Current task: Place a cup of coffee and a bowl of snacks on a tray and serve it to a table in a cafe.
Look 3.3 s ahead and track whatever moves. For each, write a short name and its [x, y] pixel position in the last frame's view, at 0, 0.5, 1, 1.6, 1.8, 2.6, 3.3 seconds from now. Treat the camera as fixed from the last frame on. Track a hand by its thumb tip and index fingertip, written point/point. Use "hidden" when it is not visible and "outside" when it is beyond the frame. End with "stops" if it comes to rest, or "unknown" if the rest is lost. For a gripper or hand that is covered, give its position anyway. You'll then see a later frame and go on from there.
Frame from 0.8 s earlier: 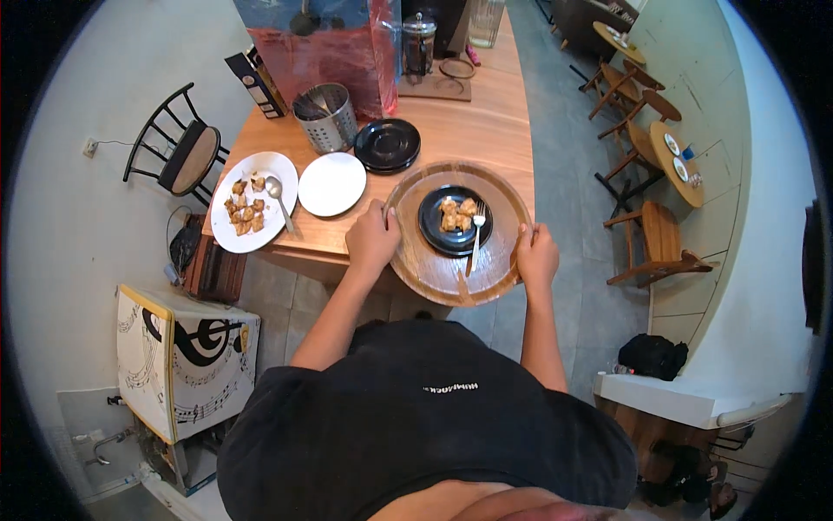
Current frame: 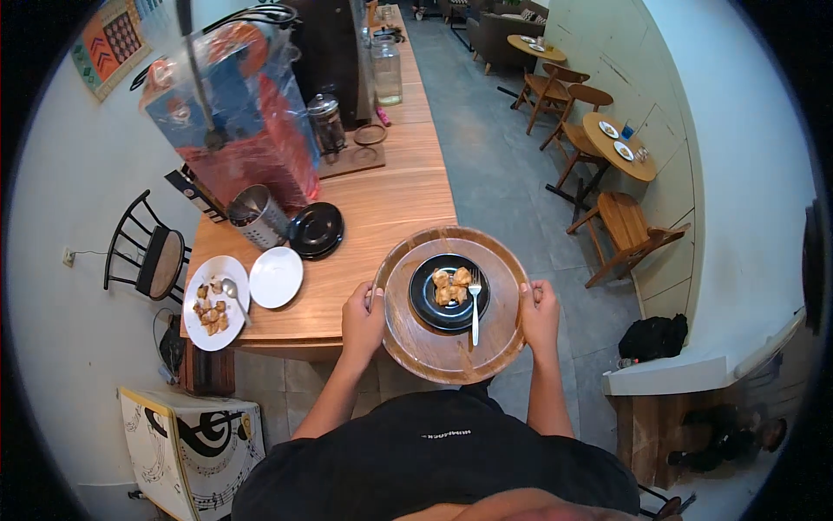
round wooden tray: [450, 305] [543, 248] [552, 180] [520, 111] [512, 94] [483, 50] [473, 31]
black plate of snacks: [449, 292] [540, 238] [549, 171] [517, 105] [509, 90] [481, 48] [471, 29]
silver fork: [475, 303] [561, 249] [566, 182] [531, 112] [522, 95] [491, 51] [480, 30]
left hand: [379, 289]/[382, 285] [478, 231]/[477, 230] [503, 159]/[502, 161] [480, 98]/[480, 100] [476, 84]/[475, 86] [455, 44]/[457, 46] [451, 25]/[452, 28]
right hand: [525, 285]/[528, 289] [598, 234]/[598, 238] [596, 176]/[597, 181] [557, 108]/[559, 113] [545, 91]/[547, 95] [509, 49]/[511, 52] [494, 29]/[495, 31]

